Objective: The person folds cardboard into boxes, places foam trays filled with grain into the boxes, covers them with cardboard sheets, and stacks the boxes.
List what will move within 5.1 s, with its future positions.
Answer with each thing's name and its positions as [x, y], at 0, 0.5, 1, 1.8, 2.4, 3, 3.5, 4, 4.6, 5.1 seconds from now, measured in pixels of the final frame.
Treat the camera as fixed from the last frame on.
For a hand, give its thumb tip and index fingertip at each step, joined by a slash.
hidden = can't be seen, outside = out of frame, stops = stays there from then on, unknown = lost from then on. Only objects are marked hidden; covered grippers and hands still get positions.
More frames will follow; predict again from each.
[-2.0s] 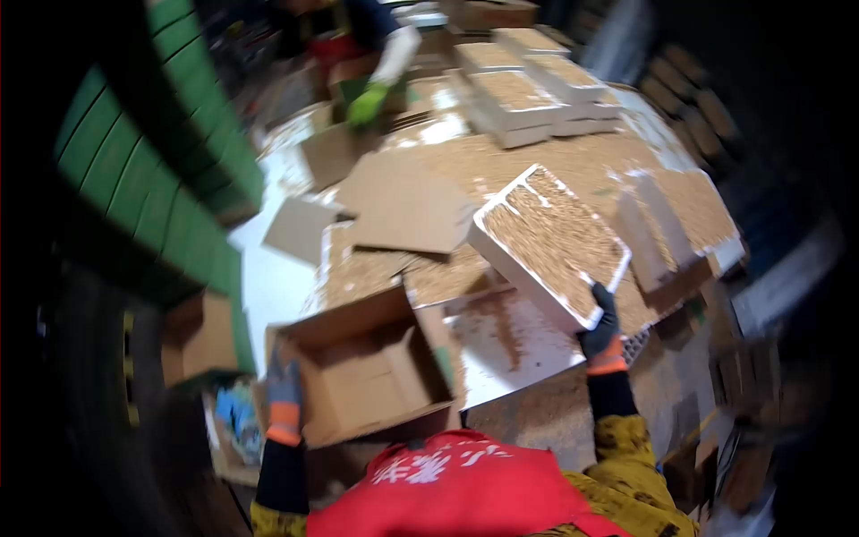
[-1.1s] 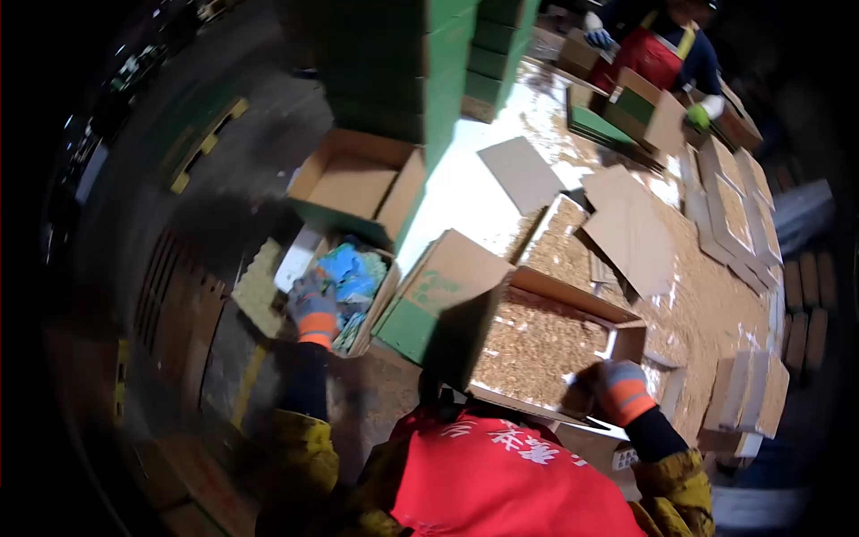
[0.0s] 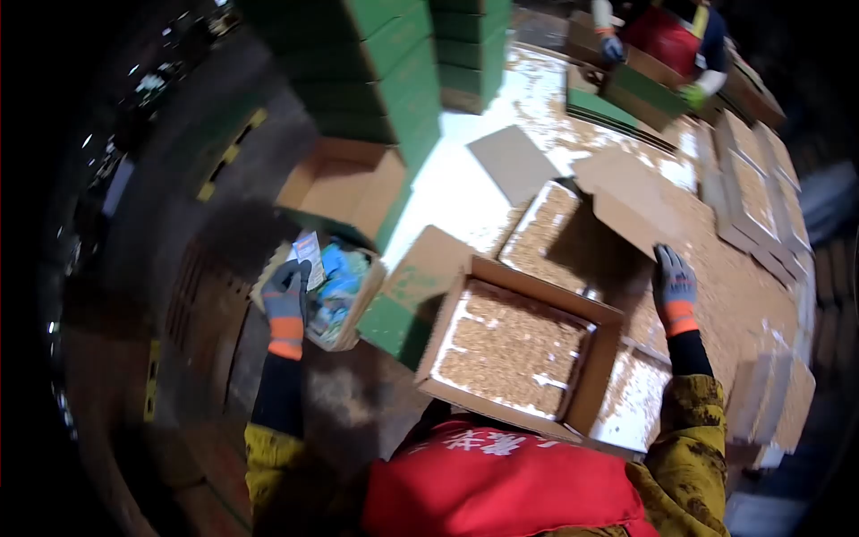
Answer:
green and brown cardboard box: [518, 349] [518, 349] [517, 351] [392, 199] [344, 173] stops
green and brown cardboard box: [416, 295] [416, 295] [416, 295] [416, 295] [416, 295] [503, 327] [555, 394] [514, 363] [505, 386] [567, 349]
brown cardboard sheet: [638, 219] [508, 346] [512, 351] [381, 193] [321, 168] stops
left hand: [306, 269]/[308, 268] [422, 313]/[421, 282] [481, 353]/[463, 323] [269, 201]/[300, 198] [277, 198]/[280, 190] [410, 266]/[382, 241] [453, 335]/[457, 323] [408, 251]/[391, 253] [471, 331]/[446, 288] [414, 299]/[427, 272]
right hand: [659, 268]/[660, 246] [533, 402]/[521, 383] [551, 366]/[578, 345] [423, 218]/[429, 209] [379, 192]/[405, 184] [593, 370]/[602, 363] [581, 392]/[629, 347] [586, 468]/[599, 462] [567, 352]/[597, 302] [642, 365]/[625, 349]

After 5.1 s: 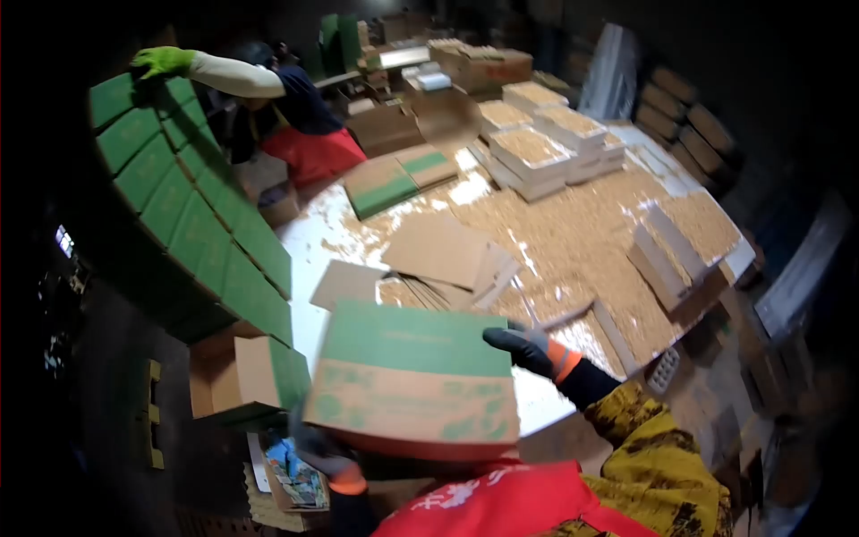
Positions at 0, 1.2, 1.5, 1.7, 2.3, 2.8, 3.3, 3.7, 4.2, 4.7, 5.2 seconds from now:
green and brown cardboard box: [413, 380] [428, 393] [410, 407] [413, 397] [417, 412] [396, 404] [396, 404] [396, 404] [410, 407] [423, 405] [335, 339]
white foam tray of grain: [678, 242] [696, 250] [654, 252] [543, 311] [397, 415] [405, 409] [405, 409] [405, 409] hidden hidden hidden
brown cardboard sheet: [436, 248] [436, 248] [436, 248] [436, 248] [436, 248] [436, 248] [430, 251] [402, 260] [392, 414] [417, 405] [332, 349]
small printed packet: hidden hidden hidden hidden hidden [278, 461] [274, 469] [271, 441] hidden hidden hidden
left hand: [311, 417]/[311, 399] [348, 399]/[348, 396] [336, 417]/[333, 412] [348, 407]/[347, 401] [339, 419]/[343, 404] [289, 471]/[278, 470] [280, 472]/[274, 478] [288, 441]/[285, 434] [331, 440]/[333, 424] [388, 429]/[377, 417] [189, 443]/[188, 429]
right hand: [485, 346]/[474, 347] [714, 281]/[715, 278] [684, 305]/[687, 287] [611, 337]/[607, 310] [450, 411]/[447, 381] [398, 336]/[400, 329] [459, 275]/[453, 268] [452, 275]/[432, 263] [442, 429]/[431, 415] [452, 392]/[454, 374] [378, 347]/[363, 351]

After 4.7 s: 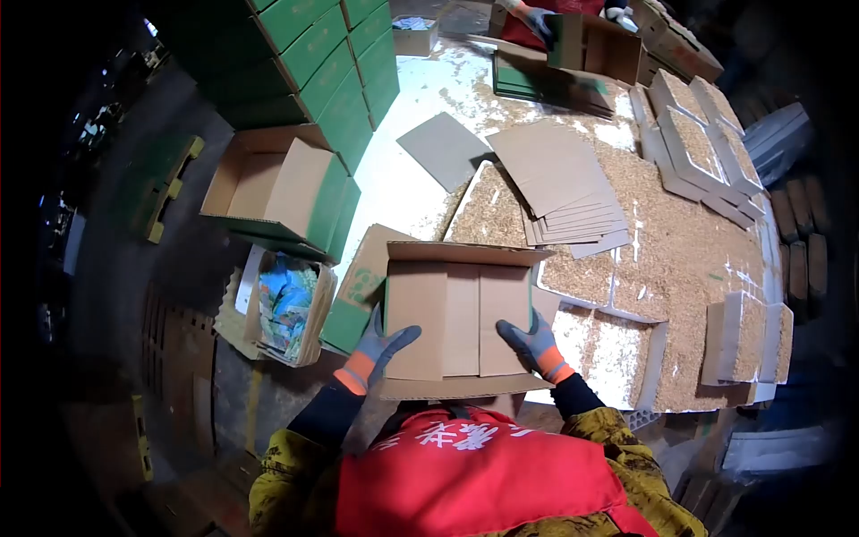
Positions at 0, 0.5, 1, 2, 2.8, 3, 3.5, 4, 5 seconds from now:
green and brown cardboard box: [460, 320] [408, 196] [255, 169] stops
green and brown cardboard box: [362, 289] [362, 289] [362, 289] [447, 321] [447, 375] [436, 363] [457, 348] [466, 354] [479, 364]
brown cardboard sheet: [458, 320] [406, 210] [253, 173] [240, 171] stops
left hand: [411, 329]/[404, 305] [180, 241]/[187, 223] [211, 227]/[231, 212] [378, 294]/[348, 273] [392, 354]/[400, 338] [363, 292]/[350, 275] [449, 329]/[422, 306] [414, 369]/[425, 347] [414, 330]/[388, 304]
right hand: [500, 328]/[509, 307] [463, 238]/[439, 229] [286, 171]/[325, 164] [516, 350]/[549, 345] [473, 413]/[477, 367] [499, 453]/[493, 439] [494, 417]/[487, 364] [518, 429]/[519, 403] [550, 409]/[543, 379]

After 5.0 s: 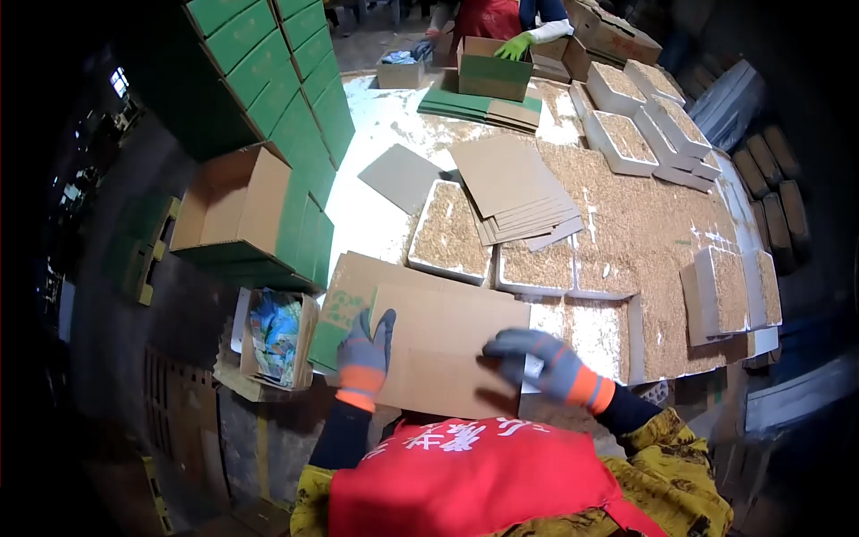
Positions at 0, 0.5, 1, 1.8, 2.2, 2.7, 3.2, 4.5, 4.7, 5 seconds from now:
green and brown cardboard box: [446, 349] [394, 324] [396, 349] [392, 327] [391, 327] [420, 308] [382, 335] [421, 318] stops
white foam tray of grain: [451, 231] [451, 231] [451, 231] [453, 236] [458, 218] [501, 204] [418, 310] [422, 324] stops
brown cardboard sheet: [497, 173] [497, 173] [502, 173] [579, 171] [579, 171] [579, 171] [579, 171] [565, 177] [581, 178] [582, 170]
pile of cardboard sheets: [514, 192] [514, 192] [515, 189] [546, 178] stops
small printed packet: hidden hidden hidden hidden hidden hidden hidden [230, 341] [248, 342] [315, 292]
left hand: [385, 329]/[361, 310] [316, 319]/[315, 299] [324, 320]/[318, 307] [327, 307]/[318, 296] [336, 309]/[321, 296] [366, 286]/[347, 277] [350, 288]/[359, 276] [237, 355]/[233, 349] [273, 363]/[251, 355] [328, 292]/[327, 283]
right hand: [511, 373]/[499, 346] [471, 387]/[467, 364] [496, 242]/[490, 194] [455, 196]/[463, 186] [463, 176]/[451, 157] [589, 212]/[569, 205] [498, 285]/[500, 264] [552, 211]/[564, 191] [555, 194]/[579, 182] [585, 196]/[585, 183]

